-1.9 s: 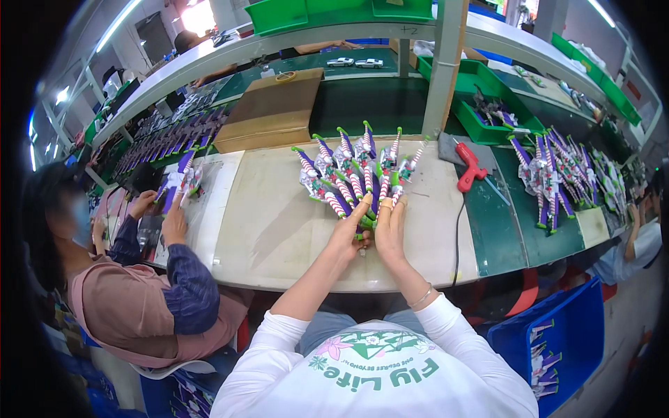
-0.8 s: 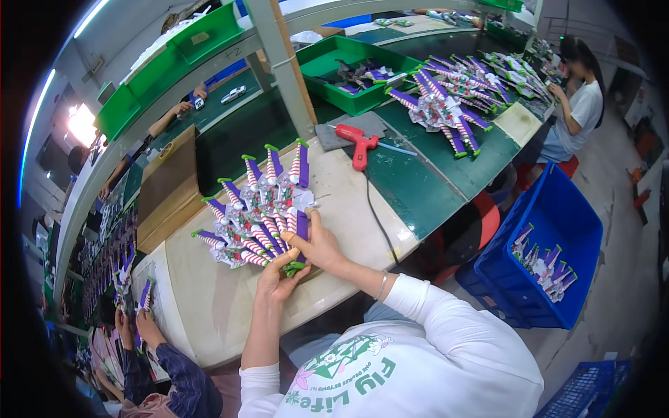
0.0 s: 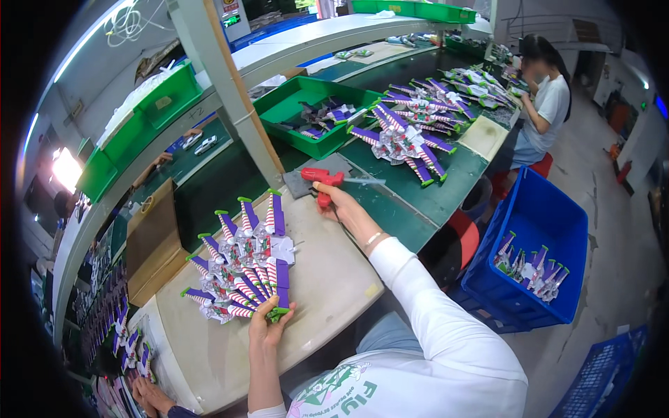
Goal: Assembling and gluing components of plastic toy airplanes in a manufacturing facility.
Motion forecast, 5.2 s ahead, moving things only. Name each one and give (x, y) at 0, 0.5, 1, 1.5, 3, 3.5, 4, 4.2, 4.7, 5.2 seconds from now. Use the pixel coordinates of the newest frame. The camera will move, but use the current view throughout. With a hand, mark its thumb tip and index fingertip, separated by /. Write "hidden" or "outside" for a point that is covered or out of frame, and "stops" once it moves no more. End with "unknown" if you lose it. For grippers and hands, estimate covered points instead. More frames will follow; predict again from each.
red hot glue gun: (325, 181) (308, 216) (291, 238) (289, 233) (271, 226) (259, 236) (254, 215) (256, 215) (252, 223) (242, 245)
right hand: (315, 184)/(317, 191) (319, 238)/(313, 230) (305, 257)/(308, 248) (303, 253)/(305, 243) (288, 244)/(286, 229) (278, 254)/(274, 233) (268, 234)/(270, 218) (270, 234)/(271, 218) (270, 237)/(268, 217) (262, 258)/(257, 237)

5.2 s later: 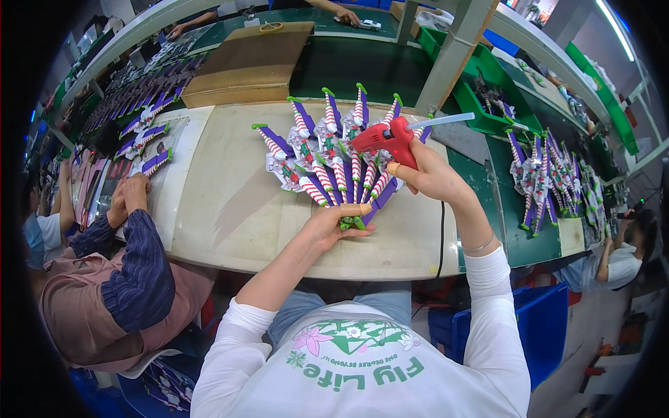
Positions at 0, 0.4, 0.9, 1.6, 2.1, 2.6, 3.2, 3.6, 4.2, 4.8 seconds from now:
red hot glue gun: (390, 139) (392, 124) (391, 114) (372, 135) (369, 124) (366, 116) (351, 129) (344, 144) (329, 117) (333, 121)
right hand: (390, 166)/(393, 142) (388, 151)/(393, 138) (384, 137)/(390, 131) (375, 164)/(380, 146) (370, 154)/(376, 136) (362, 143)/(366, 133) (355, 159)/(362, 143) (350, 174)/(355, 153) (327, 145)/(337, 134) (332, 150)/(340, 135)

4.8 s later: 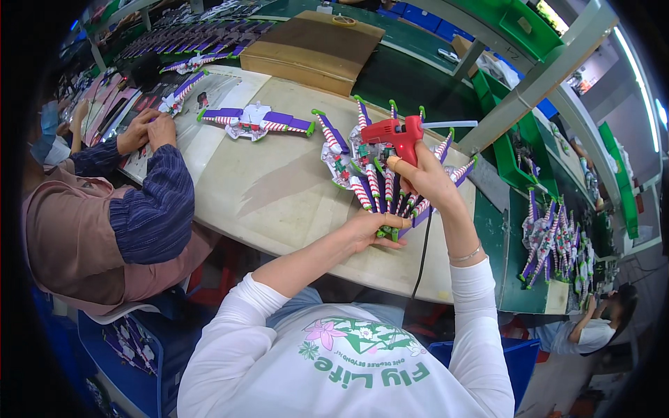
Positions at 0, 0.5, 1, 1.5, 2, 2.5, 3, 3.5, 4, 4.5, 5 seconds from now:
bunch of purple and white toy airplane wings: (392, 164) (391, 164) (390, 163) (388, 163) (390, 164) (413, 166) (421, 177) (431, 181) (470, 217) (550, 243) (555, 232)
red hot glue gun: (399, 134) (402, 154) (393, 168) (384, 160) (369, 149) (368, 146) (488, 184) (484, 192) stops
left hand: (406, 222)/(408, 217) (408, 223)/(407, 214) (407, 221)/(408, 212) (407, 221)/(405, 213) (405, 220)/(406, 215) (401, 210)/(405, 215) (380, 211)/(381, 212) (383, 207)/(385, 208) (418, 266)/(419, 254) (516, 292)/(517, 283) (526, 280)/(527, 280)
right hand: (391, 160)/(398, 148) (397, 181)/(402, 170) (392, 198)/(397, 182) (383, 191)/(391, 180) (364, 174)/(373, 166) (356, 169)/(366, 151) (496, 191)/(473, 185) (414, 205)/(421, 208) (423, 244)/(441, 225) (524, 273)/(536, 262) (533, 255)/(545, 257)

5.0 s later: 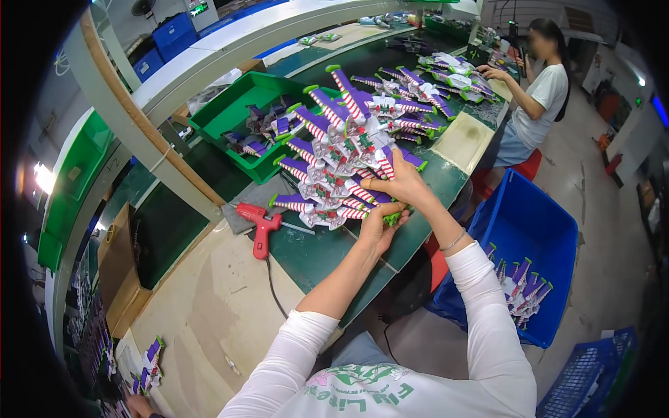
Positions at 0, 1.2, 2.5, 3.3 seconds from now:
bunch of purple and white toy airplane wings: (337, 157) (349, 153) (302, 233) hidden
left hand: (397, 204)/(400, 199) (390, 202)/(394, 212) (243, 376)/(219, 374) outside
right hand: (366, 186)/(390, 156) (399, 125)/(415, 109) (276, 398)/(262, 390) (251, 376)/(242, 366)

